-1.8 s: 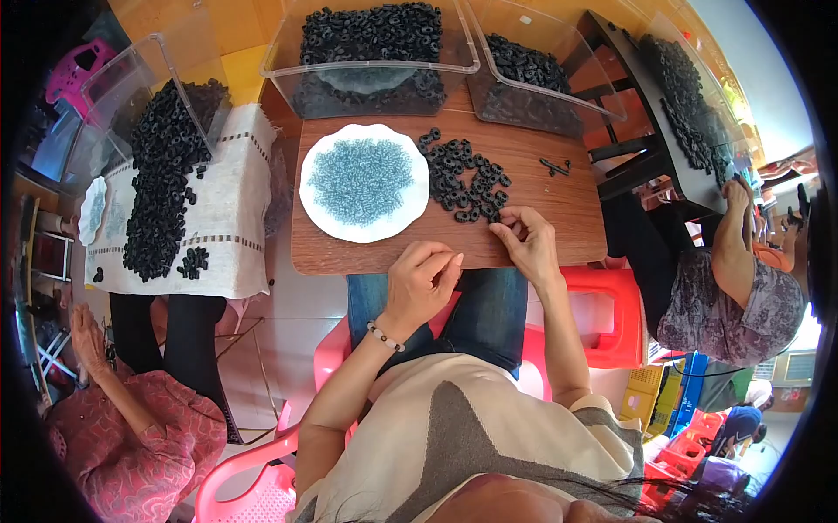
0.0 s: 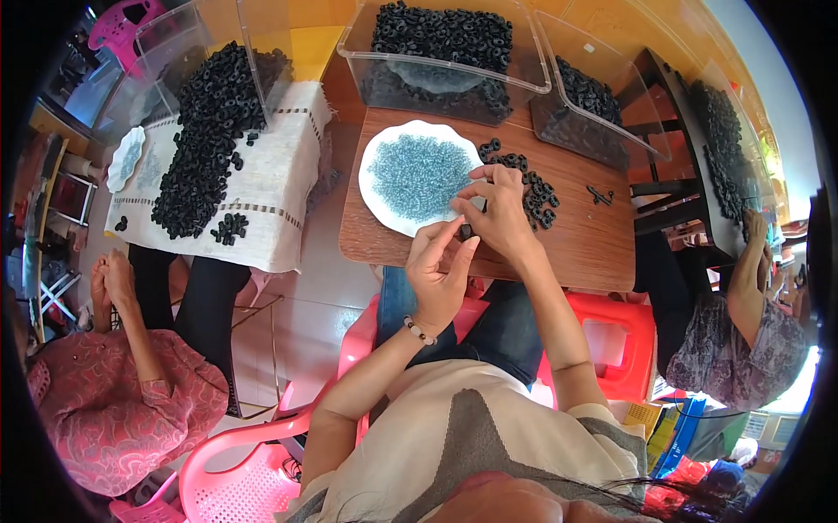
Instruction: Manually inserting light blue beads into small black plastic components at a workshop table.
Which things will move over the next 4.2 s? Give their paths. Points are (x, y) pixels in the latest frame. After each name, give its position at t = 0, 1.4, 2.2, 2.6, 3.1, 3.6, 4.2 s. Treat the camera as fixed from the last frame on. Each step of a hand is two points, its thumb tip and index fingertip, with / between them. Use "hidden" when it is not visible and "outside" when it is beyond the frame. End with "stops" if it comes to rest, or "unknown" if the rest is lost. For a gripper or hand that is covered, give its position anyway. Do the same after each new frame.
small black plastic ring: (466, 231) (463, 235) (504, 270) (497, 258) stops
small black plastic ring: hidden hidden hidden hidden hidden (537, 193) (512, 259)
left hand: (471, 243)/(459, 217) (455, 236)/(461, 224) (502, 278)/(512, 262) (498, 266)/(505, 249) stops
right hand: (459, 201)/(463, 194) (477, 241)/(473, 229) (508, 270)/(503, 262) (548, 213)/(546, 206) (538, 206)/(540, 198) (542, 196)/(543, 194) (519, 258)/(512, 249)

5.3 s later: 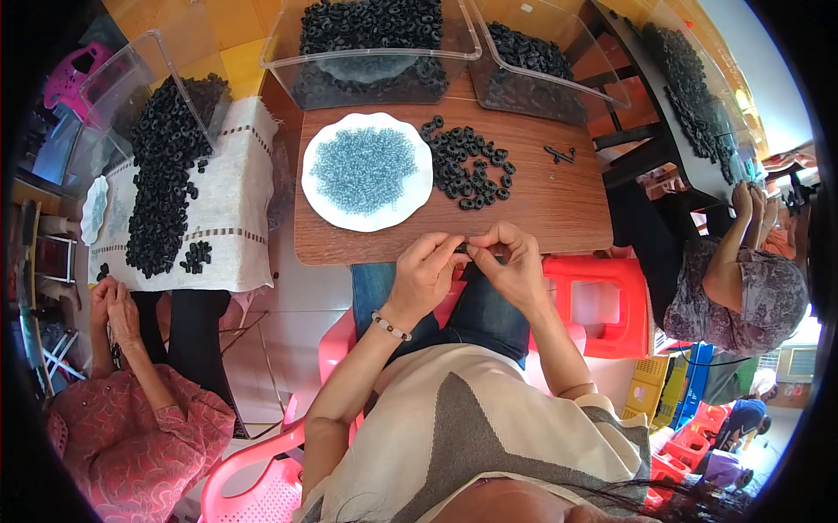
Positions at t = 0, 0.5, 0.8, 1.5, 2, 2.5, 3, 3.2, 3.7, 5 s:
small black plastic ring: (461, 247) (461, 245) (465, 250) (471, 255) (468, 252) (465, 249) (465, 252) (474, 223) hidden hidden
small black plastic ring: hidden (472, 245) (474, 249) (474, 256) (471, 250) (469, 245) (467, 249) (475, 222) hidden hidden
left hand: (458, 255)/(461, 237) (466, 254)/(464, 233) (468, 256)/(469, 235) (468, 263)/(469, 246) (465, 264)/(469, 245) (470, 261)/(460, 239) (476, 266)/(460, 240) (471, 257)/(457, 236) (460, 245)/(456, 243) (475, 257)/(471, 226)
right hand: (473, 247)/(474, 247) (479, 253)/(471, 227) (493, 236)/(463, 237) (485, 246)/(457, 251) (483, 250)/(457, 253) (496, 233)/(461, 256) (475, 240)/(471, 239) (481, 215)/(483, 212) (551, 89)/(553, 86) (483, 233)/(471, 241)

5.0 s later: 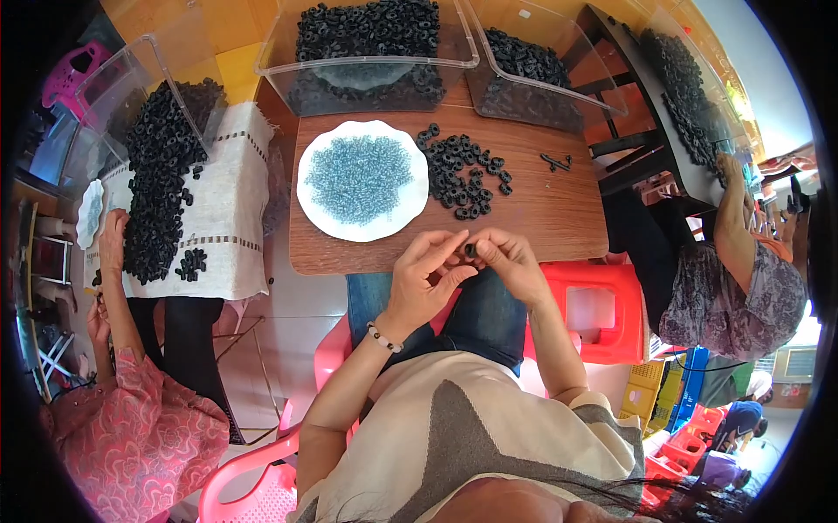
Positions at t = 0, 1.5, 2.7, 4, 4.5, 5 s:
small black plastic ring: (470, 250) (446, 246) (452, 256) (434, 239) stops
left hand: (470, 267)/(468, 236) (457, 251)/(448, 233) (463, 263)/(454, 239) (442, 246)/(435, 227) stops
right hand: (479, 242)/(467, 250) (411, 202)/(412, 192) (410, 236)/(402, 223) (477, 225)/(465, 207) (493, 215)/(489, 201) (483, 218)/(479, 205)

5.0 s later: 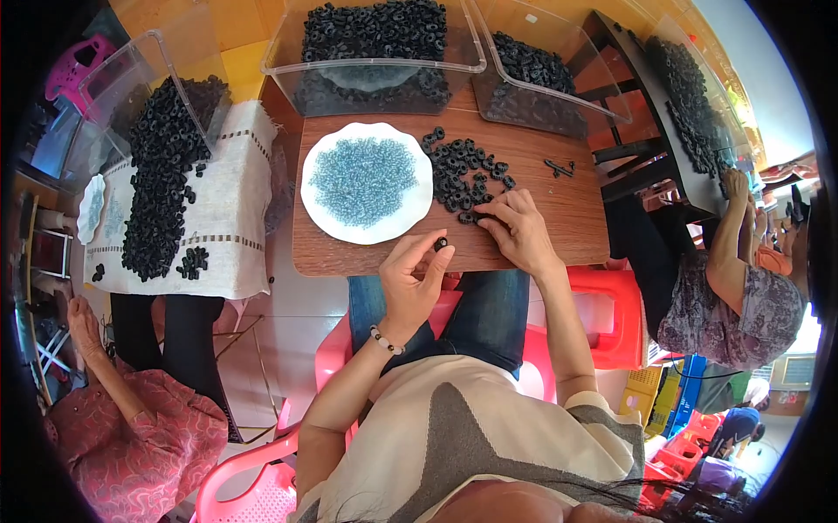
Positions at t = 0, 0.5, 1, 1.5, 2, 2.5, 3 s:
right hand: (486, 223)/(482, 209) (479, 218)/(479, 205) (505, 202)/(500, 193) (488, 204)/(489, 197) (482, 205)/(485, 196) (475, 252)/(473, 253) (457, 254)/(461, 247)

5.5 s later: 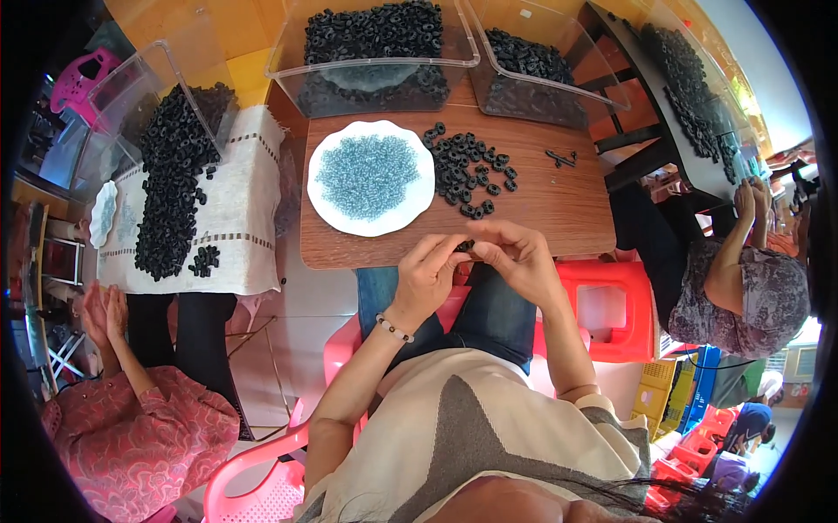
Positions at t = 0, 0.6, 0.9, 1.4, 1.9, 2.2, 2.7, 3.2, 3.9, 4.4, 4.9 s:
small black plastic ring: hidden hidden hidden hidden hidden hidden hidden (500, 161) (460, 236) stops
left hand: (460, 254)/(463, 236) (474, 263)/(477, 244) (473, 266)/(477, 247) (473, 264)/(466, 242) (459, 246)/(459, 235) (460, 249)/(462, 240) (464, 250)/(466, 241) (464, 250)/(465, 241) (461, 247)/(459, 222) (460, 246)/(457, 222) (462, 249)/(462, 229)
right hand: (477, 244)/(472, 236) (492, 247)/(457, 253) (486, 251)/(459, 256) (497, 236)/(465, 247) (510, 151)/(517, 158) (553, 65)/(558, 57) (514, 156)/(516, 147) (502, 163)/(502, 157) (467, 237)/(466, 230) (462, 213)/(464, 208) (424, 197)/(424, 188)

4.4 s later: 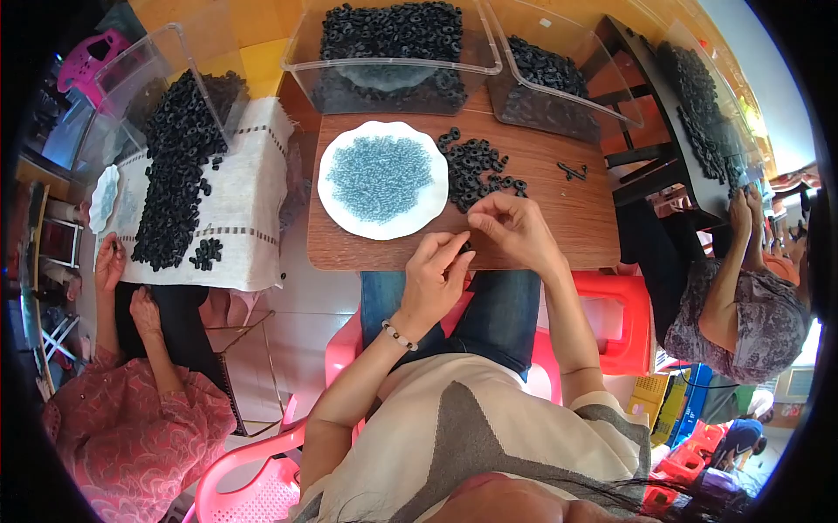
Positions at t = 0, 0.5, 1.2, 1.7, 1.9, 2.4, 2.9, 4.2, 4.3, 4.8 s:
left hand: (468, 255)/(466, 230) (469, 257)/(470, 238) (471, 260)/(472, 238) (470, 261)/(471, 241) (468, 257)/(467, 237) (459, 245)/(452, 220) (460, 251)/(463, 228) (470, 253)/(466, 235) stops
right hand: (472, 221)/(473, 217) (434, 203)/(435, 194) (427, 200)/(430, 191) (415, 205)/(414, 197) (419, 194)/(420, 187) (463, 223)/(472, 219) (462, 242)/(472, 238) (509, 166)/(514, 161) (509, 165)/(516, 160) (506, 195)/(505, 186)

